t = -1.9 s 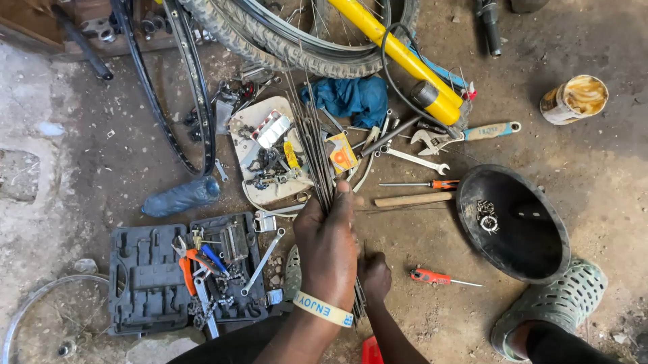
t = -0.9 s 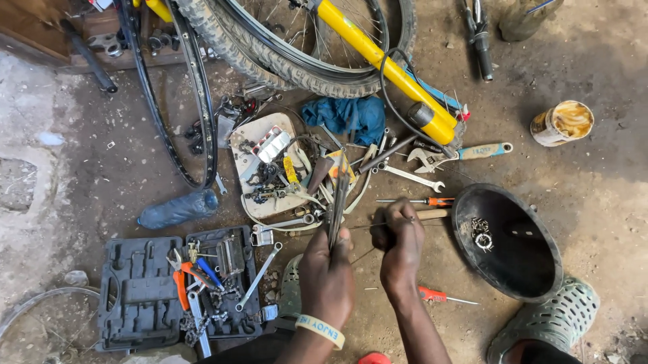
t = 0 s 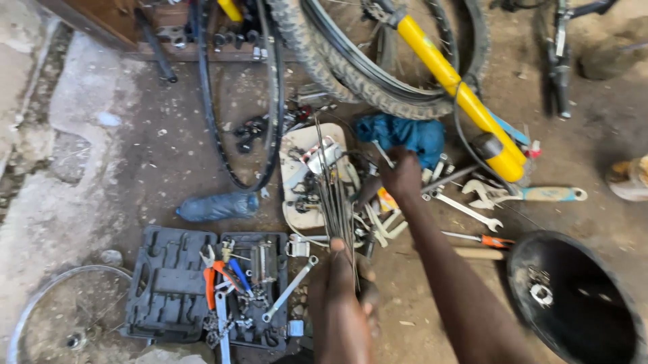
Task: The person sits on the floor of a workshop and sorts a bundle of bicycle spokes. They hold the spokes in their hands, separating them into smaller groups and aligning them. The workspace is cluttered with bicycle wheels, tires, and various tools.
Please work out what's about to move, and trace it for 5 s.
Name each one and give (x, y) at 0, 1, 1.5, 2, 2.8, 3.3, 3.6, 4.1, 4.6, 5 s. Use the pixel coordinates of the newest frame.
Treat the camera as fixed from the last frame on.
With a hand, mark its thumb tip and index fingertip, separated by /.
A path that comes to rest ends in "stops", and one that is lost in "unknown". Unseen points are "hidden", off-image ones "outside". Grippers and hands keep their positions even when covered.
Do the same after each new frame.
bundle of bicycle spokes: (339, 220) (317, 205) (375, 186) (491, 146) (111, 124) (430, 264) (493, 323) (497, 305) (502, 288) (505, 275)
left hand: (335, 240)/(369, 275) (366, 218)/(356, 180) (419, 192)/(424, 215) (522, 166)/(508, 174) (145, 105)/(207, 132) (450, 253)/(441, 251) (521, 342)/(512, 344) unknown
right hand: (380, 157)/(384, 158) (388, 144)/(388, 149) outside unknown

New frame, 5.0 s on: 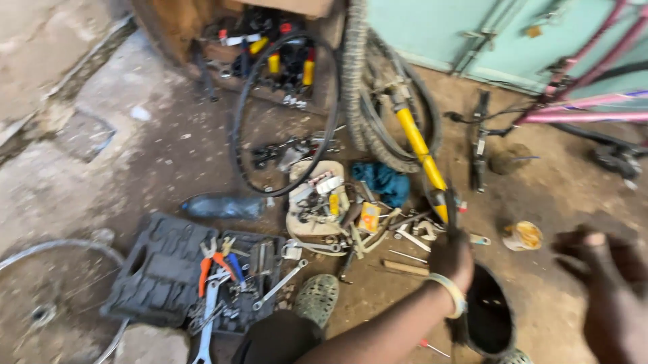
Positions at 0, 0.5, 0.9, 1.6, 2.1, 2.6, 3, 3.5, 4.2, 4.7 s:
bundle of bicycle spokes: (454, 243) (483, 190) (510, 207) (491, 196) (502, 198) (508, 208) (502, 202) (498, 201) (492, 205) (540, 262)
left hand: (462, 230)/(465, 241) (521, 193)/(510, 215) (557, 219)/(537, 243) (494, 182)/(511, 204) (524, 188)/(528, 196) (542, 206)/(541, 211) (529, 201)/(526, 200) (520, 201)/(519, 196) (507, 214)/(508, 212) (553, 280)/(556, 281)
right hand: (583, 235)/(568, 231) (514, 258)/(483, 263) (497, 250)/(499, 253) (512, 260)/(487, 272) (525, 264)/(498, 269) (541, 263)/(516, 257) (545, 261)/(519, 264) (521, 256)/(521, 266) outside outside/(634, 253)

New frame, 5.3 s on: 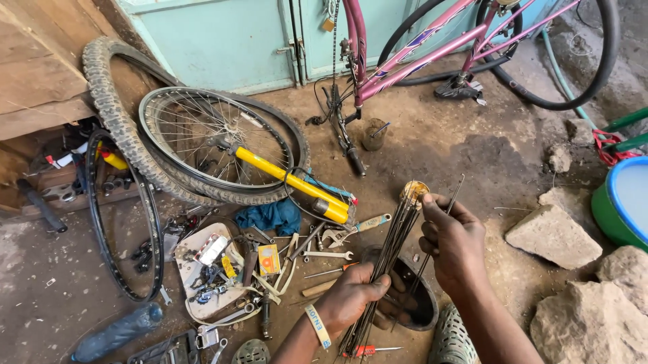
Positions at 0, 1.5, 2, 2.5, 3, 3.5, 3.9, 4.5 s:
bundle of bicycle spokes: (385, 261) (369, 251) (367, 251) (362, 253) (374, 255) (373, 254) (366, 257) (365, 255)
smaller bundle of bicycle spokes: (438, 231) (444, 248) (409, 260) (434, 232) (430, 248) (430, 240) (430, 244) (427, 238)
left hand: (393, 281)/(402, 288) (380, 260)/(386, 262) (382, 262)/(385, 261) (377, 257)/(382, 263) (383, 264)/(392, 273) (381, 261)/(375, 271) (379, 259)/(385, 257) (380, 257)/(382, 259)
right hand: (425, 200)/(430, 202) (472, 193)/(454, 207) (385, 209)/(392, 222) (452, 199)/(428, 209) (408, 202)/(413, 214) (407, 203)/(404, 201) (406, 204)/(403, 195) (417, 199)/(410, 211)

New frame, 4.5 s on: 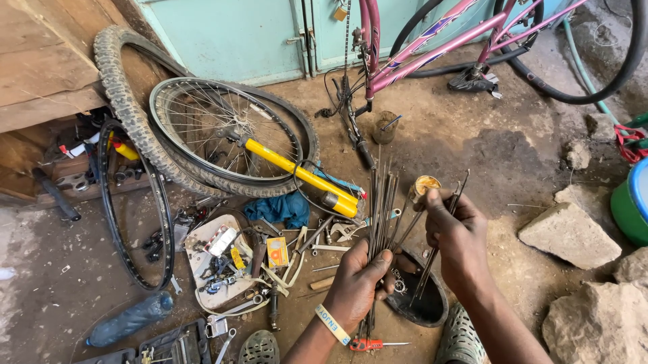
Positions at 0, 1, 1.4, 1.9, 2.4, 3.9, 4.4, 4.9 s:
bundle of bicycle spokes: (377, 251) (377, 252) (343, 254) (297, 242) (322, 222) (338, 231) (377, 216) (311, 229)
smaller bundle of bicycle spokes: (441, 235) (435, 239) (451, 235) (458, 243) (429, 249) (392, 274) (411, 245) (437, 231)
left hand: (392, 253)/(393, 255) (391, 252)/(397, 254) (336, 229)/(347, 233) (297, 219)/(307, 222) (346, 218)/(351, 213) (358, 226)/(367, 223) (364, 239)/(376, 253) (316, 222)/(326, 227)
right hand: (432, 195)/(424, 207) (402, 208)/(406, 218) (454, 189)/(453, 214) (481, 202)/(484, 208) (430, 212)/(431, 219) (371, 220)/(363, 242) (372, 216)/(385, 223) (435, 196)/(432, 211)

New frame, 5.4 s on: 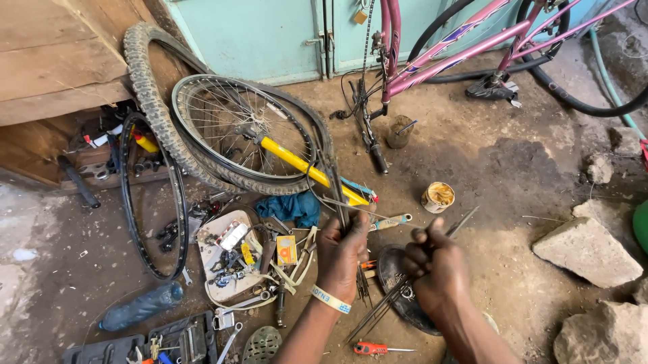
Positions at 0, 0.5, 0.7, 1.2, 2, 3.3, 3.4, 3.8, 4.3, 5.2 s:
bundle of bicycle spokes: (344, 222) (297, 209) (353, 226) (367, 237) (391, 244) (390, 256) (389, 256) (389, 255) (378, 250) (378, 245)
smaller bundle of bicycle spokes: (417, 271) (396, 286) (409, 255) (424, 246) (455, 227) (450, 223) (457, 223) (458, 230) (461, 229) (465, 223)
left hand: (370, 218)/(370, 211) (322, 204)/(325, 212) (372, 226)/(376, 227) (389, 239)/(395, 240) (392, 246)/(394, 258) (410, 255)/(406, 253) (403, 250)/(400, 257) (399, 248)/(396, 257) (395, 248)/(382, 246) (378, 242)/(378, 253)
right hand: (436, 220)/(435, 231) (374, 239)/(381, 263) (375, 234)/(378, 222) (432, 213)/(410, 229) (429, 201)/(432, 201) (438, 201)/(448, 223) (438, 201)/(440, 217) (449, 200)/(443, 216) (438, 196)/(439, 212) (434, 205)/(432, 211)

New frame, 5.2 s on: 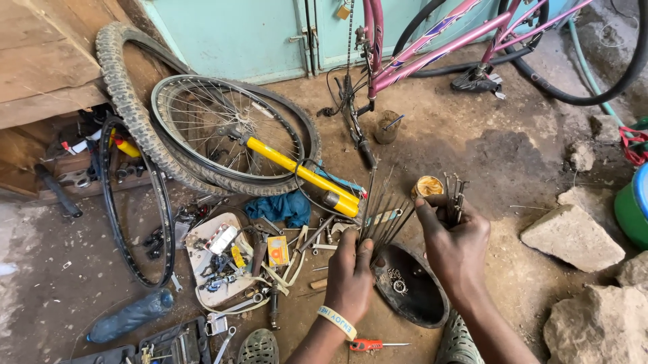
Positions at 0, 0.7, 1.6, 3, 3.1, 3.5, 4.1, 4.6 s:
bundle of bicycle spokes: (367, 243) (365, 246) (377, 254) (358, 263) (359, 273) (368, 285) (360, 272) (383, 258)
smaller bundle of bicycle spokes: (452, 217) (440, 231) (434, 232) (509, 221) (498, 226) (458, 227) (482, 203) (424, 230)
left hand: (366, 240)/(368, 251) (370, 243)/(372, 243) (378, 243)/(376, 259) (363, 256)/(360, 261) (360, 263)/(354, 258) (359, 266)/(370, 258) (362, 255)/(365, 257) (383, 242)/(404, 260)
right hand: (420, 201)/(419, 207) (415, 202)/(420, 203) (411, 203)/(411, 210) (564, 183)/(538, 198) (558, 179)/(531, 207) (494, 172)/(473, 218) (453, 174)/(454, 199) (386, 215)/(399, 235)

